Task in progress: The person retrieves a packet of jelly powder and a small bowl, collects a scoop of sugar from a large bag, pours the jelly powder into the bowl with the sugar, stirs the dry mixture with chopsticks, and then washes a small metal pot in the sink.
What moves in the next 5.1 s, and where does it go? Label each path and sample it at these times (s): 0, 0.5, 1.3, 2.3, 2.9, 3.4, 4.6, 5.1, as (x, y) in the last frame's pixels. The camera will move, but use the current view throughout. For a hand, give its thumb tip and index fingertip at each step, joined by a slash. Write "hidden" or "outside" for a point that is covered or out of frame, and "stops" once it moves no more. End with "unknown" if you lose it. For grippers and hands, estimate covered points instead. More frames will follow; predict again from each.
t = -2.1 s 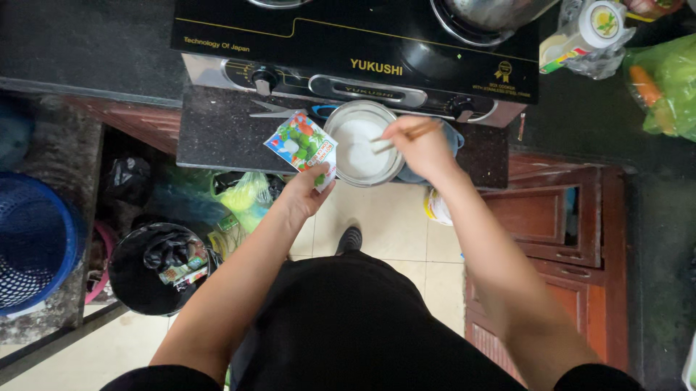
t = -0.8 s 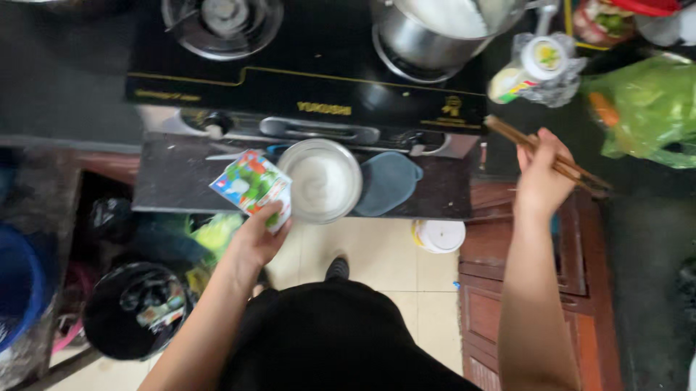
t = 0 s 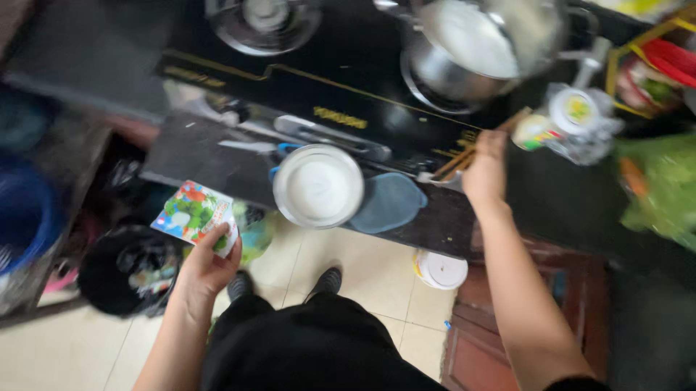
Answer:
colorful jelly powder packet: (196, 215) (124, 253) (147, 230) hidden hidden hidden hidden hidden
pair of wooden chopsticks: (481, 146) (469, 176) (469, 176) (469, 176) hidden hidden hidden hidden
left hand: (224, 227)/(224, 223) (144, 251)/(148, 249) (150, 232)/(167, 229) outside outside outside outside outside
right hand: (475, 160)/(484, 131) (290, 200)/(276, 180) (242, 212)/(232, 197) outside outside outside outside outside

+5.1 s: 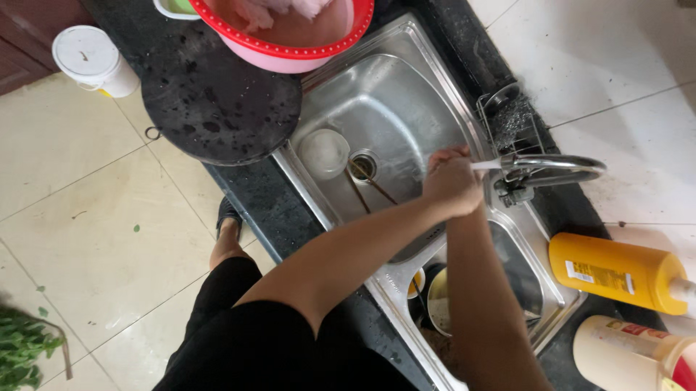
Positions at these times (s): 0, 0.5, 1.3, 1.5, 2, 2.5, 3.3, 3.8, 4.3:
small metal pot with black exterior: (446, 300) (446, 300) (446, 300) (446, 300) (446, 300) (487, 307) (482, 294) (506, 292) (478, 232)
left hand: (473, 164)/(468, 176) (470, 157)/(454, 166) (359, 103)/(353, 73) outside outside (440, 177)/(445, 166) (434, 184)/(435, 177) (450, 192)/(441, 192) (433, 190)/(428, 193)
right hand: (445, 156)/(450, 153) (458, 176)/(447, 172) (493, 212)/(567, 218) outside (484, 276)/(509, 254) (457, 305)/(461, 298) (507, 327)/(504, 321) (530, 347)/(530, 337) (491, 302)/(490, 287)

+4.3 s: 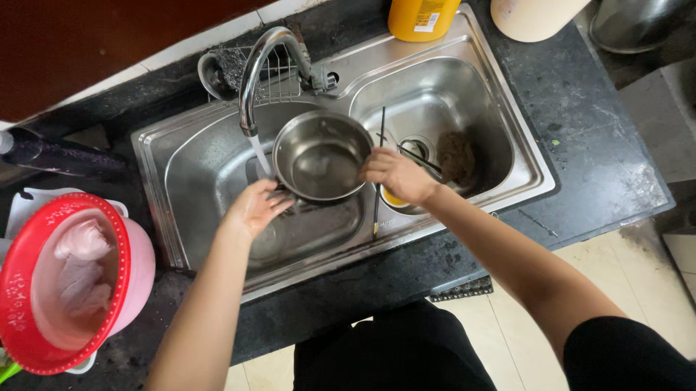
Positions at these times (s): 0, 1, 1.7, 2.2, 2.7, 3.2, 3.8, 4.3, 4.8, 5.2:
small metal pot with black exterior: (322, 155) (290, 185) (302, 197) (321, 208) (318, 206) (317, 201) (320, 201) (322, 207) (317, 201) (320, 207)
brown scrubbing cloth: (457, 157) (457, 157) (445, 149) (420, 147) (314, 223) (286, 193) (299, 165) (337, 221) (333, 218) (339, 212)
metal faucet handle: (321, 79) (313, 83) (312, 92) stops
left hand: (272, 184)/(278, 184) (256, 247)/(245, 211) (273, 249)/(255, 219) (287, 252)/(270, 224) (282, 256)/(265, 217) (284, 265)/(269, 218) stops
right hand: (376, 183)/(361, 179) (325, 91)/(321, 81) (440, 162)/(443, 156) (432, 158)/(435, 153) (316, 243)/(316, 234) (282, 199)/(285, 191) (297, 159)/(299, 160) (358, 227)/(338, 231) (361, 238)/(337, 229) (380, 220)/(346, 212)

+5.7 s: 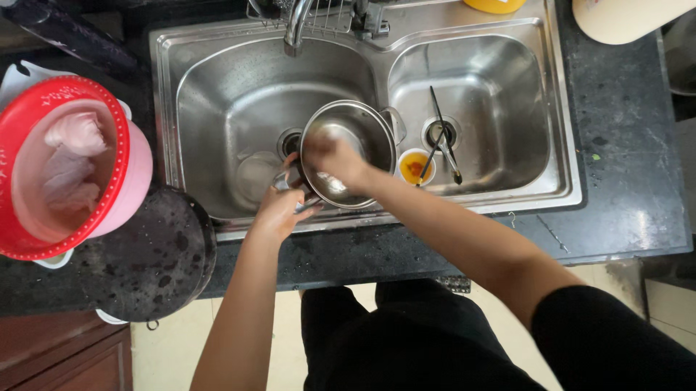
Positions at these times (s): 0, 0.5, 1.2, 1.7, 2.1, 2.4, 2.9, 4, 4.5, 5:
brown scrubbing cloth: (320, 144) (320, 131) (333, 124) (331, 115) (358, 175) (346, 136) (366, 174) (329, 154) (347, 141) (342, 134)
right hand: (313, 158)/(307, 150) (311, 144)/(317, 140) (318, 142)/(319, 131) (328, 111)/(331, 107) (412, 171)/(375, 170) (396, 121)/(355, 121) (403, 181)/(386, 176) (320, 156)/(320, 150) (344, 155)/(344, 141) (351, 156)/(351, 147)

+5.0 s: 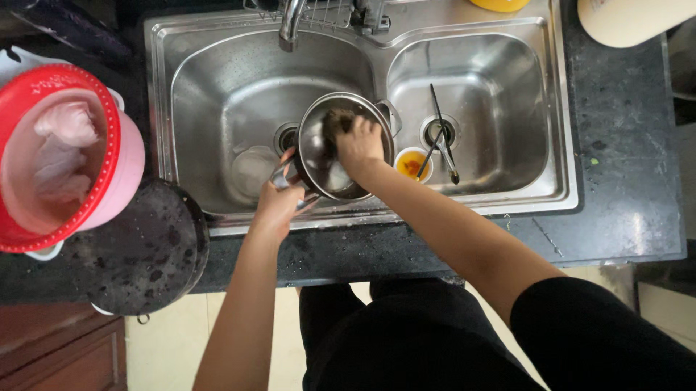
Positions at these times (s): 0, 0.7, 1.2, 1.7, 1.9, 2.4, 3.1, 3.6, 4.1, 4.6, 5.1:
small metal pot with black exterior: (345, 147) (343, 148) (346, 144) (346, 139) (348, 139) (348, 134) (349, 134) (350, 132) (350, 132) (349, 128) (347, 138)
brown scrubbing cloth: (338, 124) (350, 126) (358, 164) (344, 167) (365, 146) (358, 147) (361, 124) (356, 143) (361, 147) (339, 157) (358, 141)
left hand: (307, 194)/(294, 149) (307, 196)/(293, 152) (313, 189)/(298, 145) (311, 186)/(302, 137) (312, 184)/(311, 132) (308, 173)/(309, 122) (308, 173)/(309, 123) (312, 174)/(310, 124) (312, 173)/(312, 124) (315, 173)/(309, 125) (315, 172)/(302, 133)
right hand: (346, 147)/(346, 138) (366, 110)/(360, 103) (399, 171)/(367, 171) (374, 207)/(345, 187) (428, 165)/(375, 162) (401, 175)/(364, 166) (398, 164)/(375, 152) (404, 207)/(371, 187) (413, 171)/(387, 165) (361, 202)/(339, 173) (384, 194)/(371, 175)

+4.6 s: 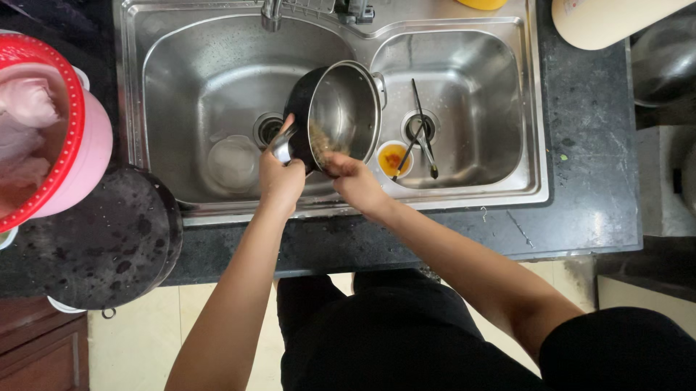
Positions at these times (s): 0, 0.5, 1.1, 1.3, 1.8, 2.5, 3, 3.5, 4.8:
small metal pot with black exterior: (335, 116) (332, 127) (328, 124) (297, 107) (248, 93) (284, 76) (260, 89) (300, 91) (262, 102)
brown scrubbing cloth: (323, 147) (343, 131) (429, 78) (491, 98) (422, 129) (422, 129) (422, 129) (422, 129) hidden
left hand: (300, 162)/(294, 113) (299, 161)/(285, 121) (300, 179)/(283, 150) (279, 154)/(269, 133) (274, 116)/(269, 110) (270, 86)/(265, 79) (248, 140)/(233, 129) (284, 40)/(271, 24) (243, 127)/(237, 118)
right hand: (346, 193)/(324, 163) (368, 185)/(355, 166) (465, 80)/(446, 79) (489, 100)/(480, 99) (400, 13)/(397, 17) (327, 29)/(326, 46) (257, 21)/(252, 21) (298, 99)/(284, 73) (289, 36)/(264, 39)

